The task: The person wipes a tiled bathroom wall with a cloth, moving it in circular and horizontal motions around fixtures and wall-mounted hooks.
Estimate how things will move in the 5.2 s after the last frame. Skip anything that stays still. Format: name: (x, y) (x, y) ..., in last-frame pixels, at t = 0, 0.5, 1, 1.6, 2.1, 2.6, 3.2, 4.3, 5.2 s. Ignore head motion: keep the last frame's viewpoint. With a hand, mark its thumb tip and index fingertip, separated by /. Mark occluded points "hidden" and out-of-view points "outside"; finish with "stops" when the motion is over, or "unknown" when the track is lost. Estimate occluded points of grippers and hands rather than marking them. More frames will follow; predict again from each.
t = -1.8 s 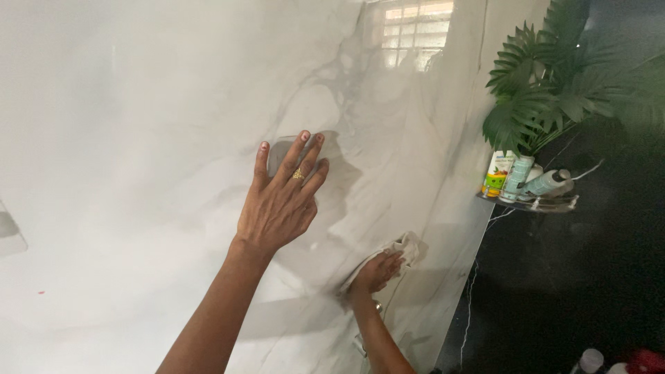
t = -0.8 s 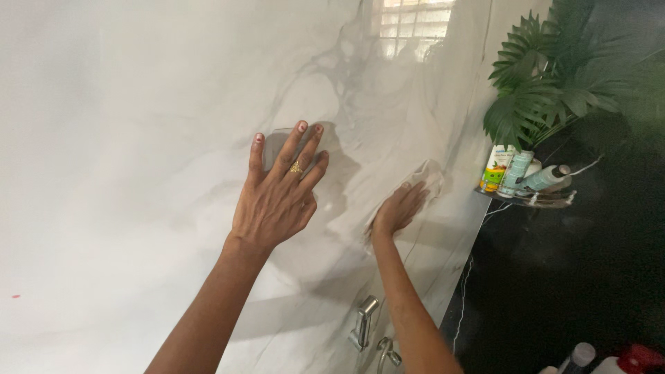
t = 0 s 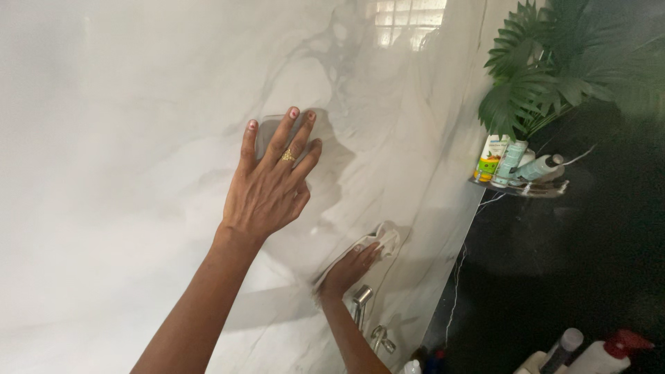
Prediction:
off-white cleaning cloth: (363, 256) (344, 280) (327, 311) (303, 322) (306, 264) (300, 336) (277, 300) (226, 303) (227, 291)
left hand: (298, 179)/(314, 143) (299, 179)/(314, 143) (299, 179)/(314, 143) (299, 179)/(314, 144) (297, 179)/(314, 142) (299, 177)/(316, 143) (298, 182)/(324, 146) (234, 349)/(241, 333) (213, 323)/(206, 307)
right hand: (359, 249)/(378, 243) (339, 275)/(359, 267) (325, 292)/(346, 283) (321, 288)/(339, 286) (278, 280)/(310, 254) (294, 372)/(269, 373) (257, 336)/(232, 341) (221, 336)/(211, 325) (222, 322)/(225, 320)

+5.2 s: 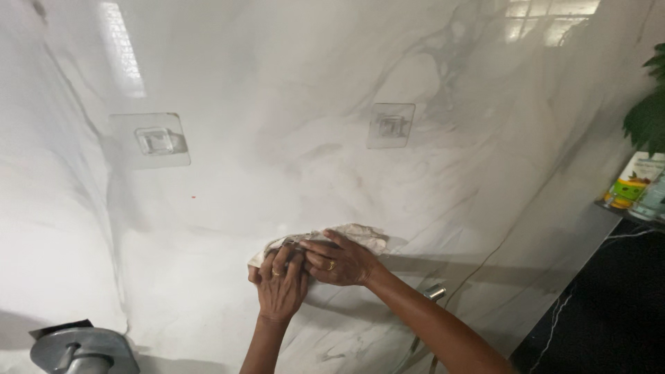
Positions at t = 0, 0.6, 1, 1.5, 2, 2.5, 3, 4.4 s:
off-white cleaning cloth: (317, 245) (318, 243) (318, 247) (316, 234) (312, 132) (313, 123) (313, 132) (273, 231)
left hand: (303, 268)/(300, 253) (303, 267)/(298, 256) (303, 264)/(298, 244) (300, 257)/(297, 229) (300, 155)/(300, 113) (306, 146)/(306, 106) (306, 155)/(302, 112) (264, 257)/(246, 225)
right hand: (309, 268)/(312, 267) (310, 267)/(309, 263) (318, 279)/(307, 259) (319, 269)/(304, 245) (309, 185)/(301, 145) (311, 173)/(303, 138) (308, 176)/(301, 142) (273, 272)/(252, 247)

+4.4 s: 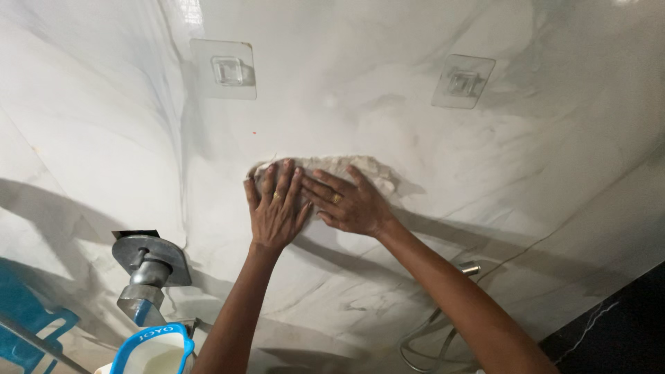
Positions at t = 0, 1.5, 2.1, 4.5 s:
off-white cleaning cloth: (322, 179) (273, 248) (306, 269) outside
left hand: (311, 202)/(298, 169) (266, 271)/(236, 251) (310, 298)/(276, 278) outside
right hand: (318, 217)/(302, 190) (277, 266)/(250, 260) (316, 294)/(291, 281) outside

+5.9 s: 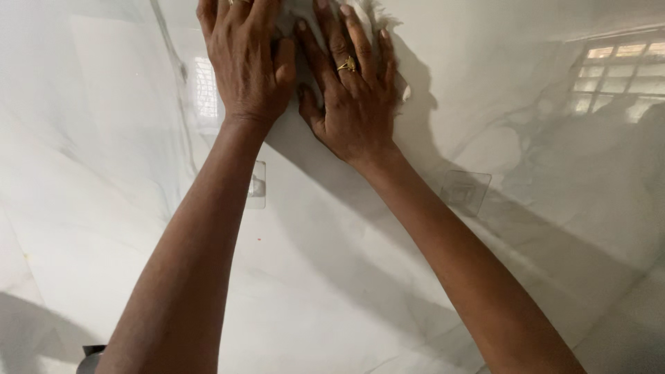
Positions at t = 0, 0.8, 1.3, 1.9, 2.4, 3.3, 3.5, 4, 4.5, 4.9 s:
off-white cleaning cloth: (332, 47) (319, 55) (325, 56) (334, 84) (347, 97) (373, 100) (382, 89) (437, 66) (514, 53) (528, 72)
left hand: (283, 43)/outside (260, 55)/outside (254, 40)/outside (287, 71)/(303, 24) (300, 109)/(310, 54) (338, 99)/(352, 66) (354, 110)/(374, 48) (416, 74)/(442, 11) (501, 47)/outside (520, 70)/(570, 25)
right hand: (303, 85)/(305, 30) (272, 87)/(272, 21) (258, 79)/(271, 17) (292, 84)/(313, 40) (322, 122)/(321, 85) (354, 133)/(346, 97) (369, 129)/(361, 96) (427, 93)/(425, 68) (493, 66)/(524, 27) (509, 85)/(542, 51)

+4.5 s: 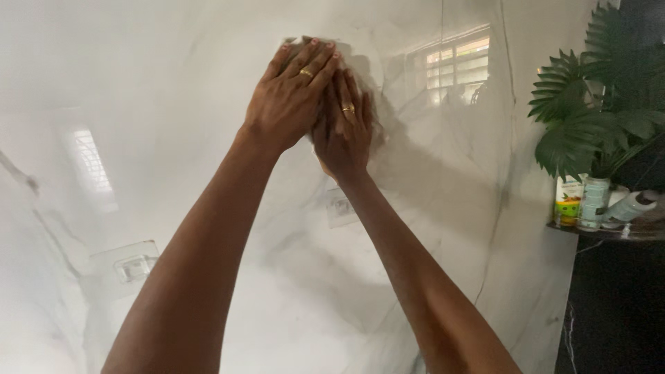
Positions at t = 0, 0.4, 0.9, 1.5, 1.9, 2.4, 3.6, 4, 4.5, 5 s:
off-white cleaning cloth: (330, 96) (349, 105) (338, 125) (331, 144) (325, 155) (298, 187) (140, 169) (79, 168) (62, 179) (54, 179)
left hand: (321, 93)/(335, 55) (343, 104)/(360, 69) (339, 126)/(351, 93) (322, 172)/(327, 121) (312, 190)/(311, 135) (291, 231)/(275, 177) (141, 218)/(97, 153) (82, 222)/(14, 159) (72, 232)/outside (67, 236)/outside
right hand: (319, 109)/(330, 77) (339, 117)/(352, 89) (341, 143)/(344, 111) (328, 186)/(327, 153) (317, 202)/(315, 170) (304, 238)/(284, 205) (143, 226)/(114, 185) (84, 235)/(45, 193) (69, 239)/(27, 196) (63, 240)/(39, 199)

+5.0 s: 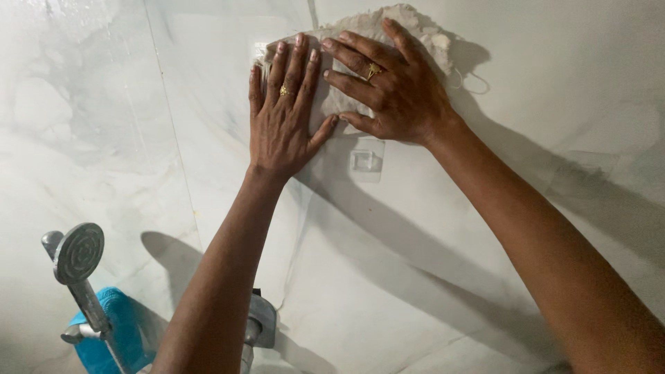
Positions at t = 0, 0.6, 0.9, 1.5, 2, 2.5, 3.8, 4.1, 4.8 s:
off-white cleaning cloth: (351, 64) (351, 67) (350, 67) (349, 67) (349, 68) (352, 59) (332, 74) (323, 74) (315, 68)
left hand: (345, 116)/(317, 54) (343, 120)/(315, 58) (342, 121)/(314, 60) (340, 121)/(313, 61) (339, 124)/(317, 65) (341, 119)/(339, 60) (357, 95)/(363, 49) (349, 96)/(346, 42) (353, 94)/(340, 37)
right hand: (337, 119)/(335, 79) (335, 123)/(331, 82) (335, 123)/(332, 82) (336, 122)/(326, 81) (336, 122)/(325, 79) (366, 87)/(355, 66) (362, 98)/(353, 67) (358, 95)/(349, 56) (353, 94)/(346, 58)

